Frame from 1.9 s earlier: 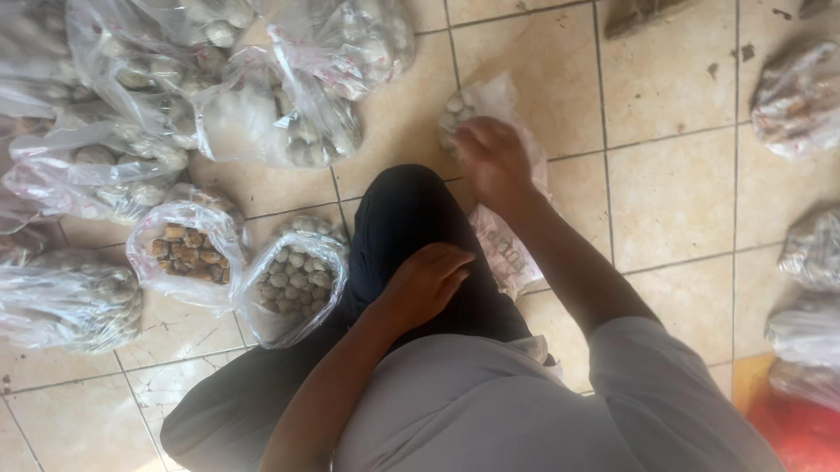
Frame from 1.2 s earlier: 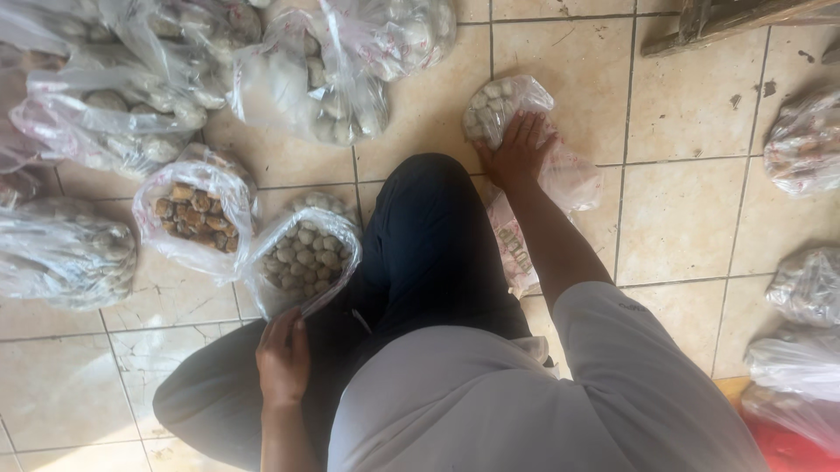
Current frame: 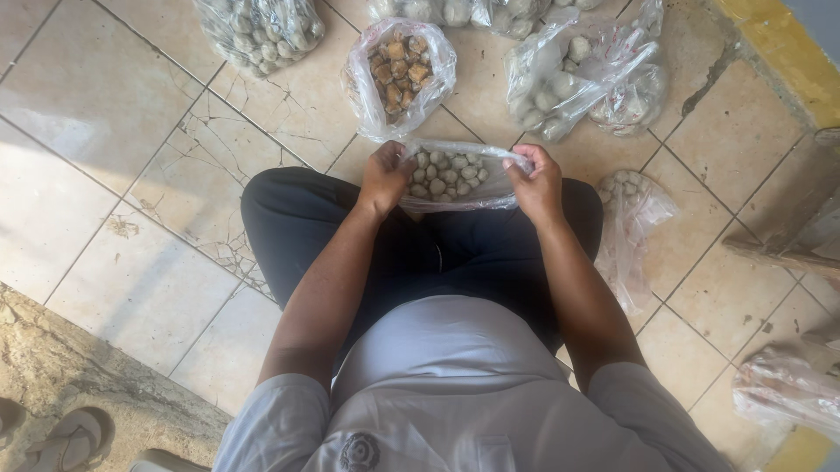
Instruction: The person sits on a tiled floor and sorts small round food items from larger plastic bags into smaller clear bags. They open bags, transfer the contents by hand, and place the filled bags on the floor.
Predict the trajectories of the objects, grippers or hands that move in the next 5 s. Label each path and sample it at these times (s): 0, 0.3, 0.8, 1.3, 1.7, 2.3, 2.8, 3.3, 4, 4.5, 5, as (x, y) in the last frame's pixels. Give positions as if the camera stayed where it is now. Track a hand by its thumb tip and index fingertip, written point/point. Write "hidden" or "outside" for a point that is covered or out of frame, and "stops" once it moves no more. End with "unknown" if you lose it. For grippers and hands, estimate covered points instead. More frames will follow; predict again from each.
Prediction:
clear plastic bag of grey meatballs: (453, 176) (463, 173) (465, 182) (467, 160) (494, 174) (539, 232) (503, 207) (526, 217) (459, 177) (477, 170) (477, 170)
clear plastic bag of brown fried pieces: hidden hidden (506, 44) (506, 44) (506, 44) (506, 44) (506, 44) (506, 44) (506, 44) (483, 38) (542, 38)
left hand: (412, 163)/(408, 162) (427, 172)/(422, 160) (444, 115)/(412, 81) (423, 168)/(422, 143) (446, 178)/(453, 148) (575, 197)/(583, 188) (471, 171)/(474, 171) (477, 174)/(489, 183) (403, 204)/(407, 210) (508, 88)/(463, 72) (625, 128)/(647, 116)
right hand: (506, 163)/(512, 153) (516, 172)/(520, 154) (530, 125)/(547, 98) (507, 176)/(514, 159) (553, 157)/(556, 151) (558, 123)/(555, 83) (500, 220)/(502, 208) (550, 159)/(555, 149) (533, 173)/(542, 154) (504, 6)/outside outside

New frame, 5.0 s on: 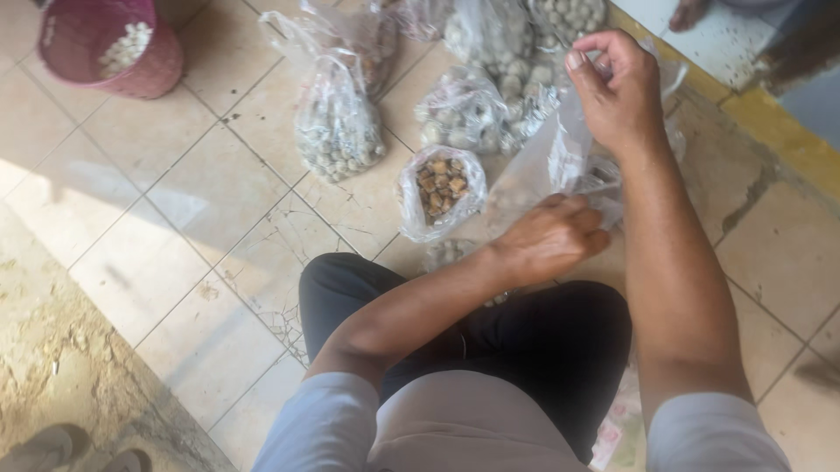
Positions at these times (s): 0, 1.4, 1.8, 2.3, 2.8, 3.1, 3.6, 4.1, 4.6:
clear plastic bag of grey meatballs: (453, 257) (453, 257) (453, 257) (432, 279) (420, 277) (435, 280) (449, 295) (472, 292) (456, 289)
clear plastic bag of brown fried pieces: (535, 177) (481, 250) (477, 240) (583, 275) (463, 301) (473, 268) hidden hidden hidden
left hand: (574, 244)/(590, 236) (486, 217)/(486, 211) (474, 318)/(484, 255) (411, 269)/(420, 267) (392, 291)/(411, 269) (412, 288)/(424, 262) (411, 280)/(424, 259) (426, 276)/(432, 253) (429, 300)/(430, 285)
right hand: (560, 61)/(565, 55) (524, 244)/(526, 229) (510, 237)/(508, 219) (595, 296)/(596, 276) (499, 282)/(484, 274) (429, 297)/(436, 284) (502, 284)/(495, 265) (540, 266)/(537, 267) (500, 282)/(499, 272)

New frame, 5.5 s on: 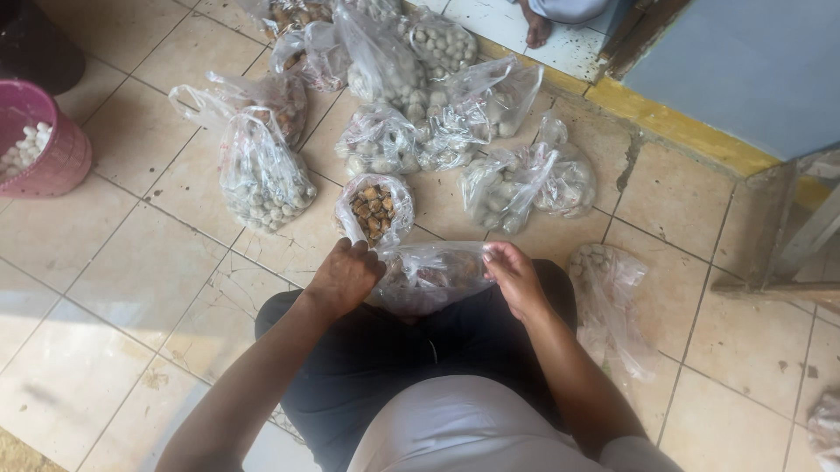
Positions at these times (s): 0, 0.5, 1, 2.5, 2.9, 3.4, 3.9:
clear plastic bag of grey meatballs: (430, 277) (450, 254) (426, 254) (427, 279) (409, 252) (402, 253) hidden
left hand: (373, 276)/(377, 271) (458, 274)/(461, 267) (438, 256)/(441, 255) (407, 268)/(406, 268) (444, 273)/(449, 264) (329, 242)/(302, 226) (342, 255)/(313, 237)
right hand: (487, 253)/(484, 247) (483, 233)/(455, 217) (449, 288)/(448, 275) (471, 285)/(468, 280) (456, 279)/(450, 252) (469, 248)/(457, 234) unknown

